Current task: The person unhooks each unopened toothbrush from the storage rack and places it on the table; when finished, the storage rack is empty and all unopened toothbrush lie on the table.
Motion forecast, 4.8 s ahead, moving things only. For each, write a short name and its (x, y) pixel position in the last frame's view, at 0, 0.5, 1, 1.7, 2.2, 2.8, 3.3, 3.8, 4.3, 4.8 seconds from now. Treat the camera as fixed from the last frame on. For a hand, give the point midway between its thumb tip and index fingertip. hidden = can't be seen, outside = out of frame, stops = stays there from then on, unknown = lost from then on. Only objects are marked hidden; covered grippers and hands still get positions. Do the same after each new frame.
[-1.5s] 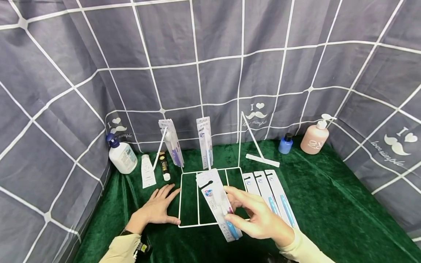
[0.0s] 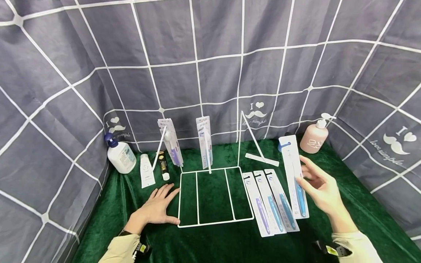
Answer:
packaged blue toothbrush: (294, 178) (291, 184) (292, 193) (293, 199) (293, 200) (293, 200) (288, 191) stops
right hand: (301, 169) (294, 172) (292, 179) (293, 185) (294, 188) (293, 189) (266, 173) (236, 160) (220, 146) (212, 141)

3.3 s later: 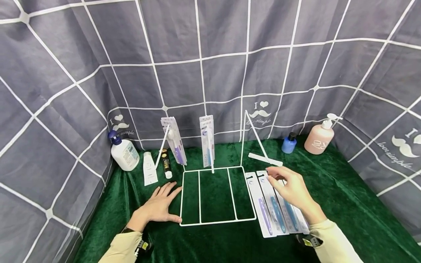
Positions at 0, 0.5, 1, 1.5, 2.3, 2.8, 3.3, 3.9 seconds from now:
packaged blue toothbrush: (207, 141) (207, 141) (207, 141) (208, 142) (209, 147) (210, 152) (212, 161) (214, 173)
right hand: (269, 174) (239, 160) (223, 146) (215, 140) (216, 139) (216, 143) (217, 151) (219, 163)

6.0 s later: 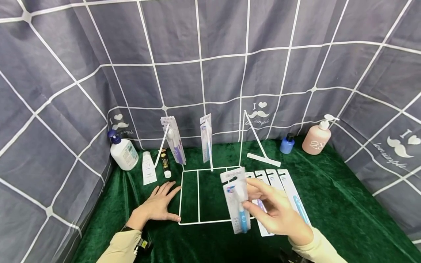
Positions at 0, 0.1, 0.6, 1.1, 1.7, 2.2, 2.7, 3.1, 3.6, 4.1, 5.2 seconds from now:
packaged blue toothbrush: (237, 201) (246, 199) (292, 180) (306, 178) (312, 186) (308, 192) (308, 197) (308, 197) (307, 198) (307, 198) (300, 191)
right hand: (248, 194) (259, 192) (307, 174) (317, 166) (316, 171) (309, 177) (308, 181) (308, 181) (309, 184) (309, 185) (261, 158)

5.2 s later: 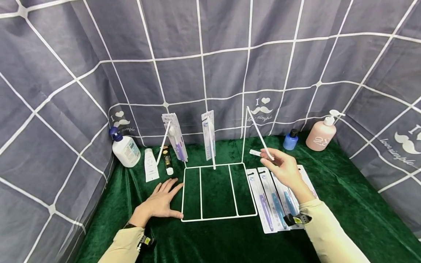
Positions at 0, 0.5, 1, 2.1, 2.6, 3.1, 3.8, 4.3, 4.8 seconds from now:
packaged blue toothbrush: (209, 135) (209, 135) (209, 135) (209, 138) (210, 141) (211, 149) (215, 166) (217, 180) (218, 193)
right hand: (264, 156) (238, 143) (223, 134) (216, 135) (218, 134) (219, 141) (222, 159) (223, 173) (225, 184)

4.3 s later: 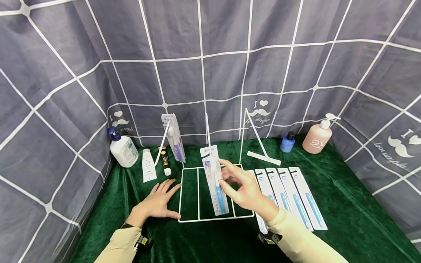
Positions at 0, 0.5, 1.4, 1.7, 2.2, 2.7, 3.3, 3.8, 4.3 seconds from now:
packaged blue toothbrush: (215, 180) (217, 193) (265, 188) (295, 174) (317, 172) (323, 189) (324, 197) stops
right hand: (222, 173) (223, 184) (277, 183) (307, 168) (326, 161) (326, 174) (325, 184) (326, 185) (306, 172)

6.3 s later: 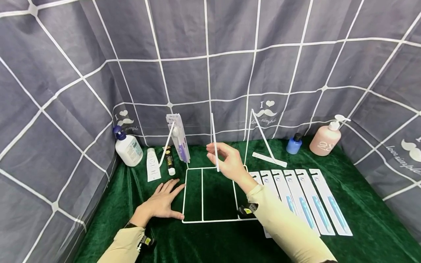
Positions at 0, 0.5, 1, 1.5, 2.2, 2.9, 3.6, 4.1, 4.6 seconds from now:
packaged purple toothbrush: (178, 138) (178, 138) (178, 138) (177, 139) (177, 149) (175, 166) (171, 186) (167, 197) (168, 203)
right hand: (210, 151) (192, 142) (185, 137) (182, 137) (183, 140) (180, 157) (176, 177) (173, 188) (177, 194)

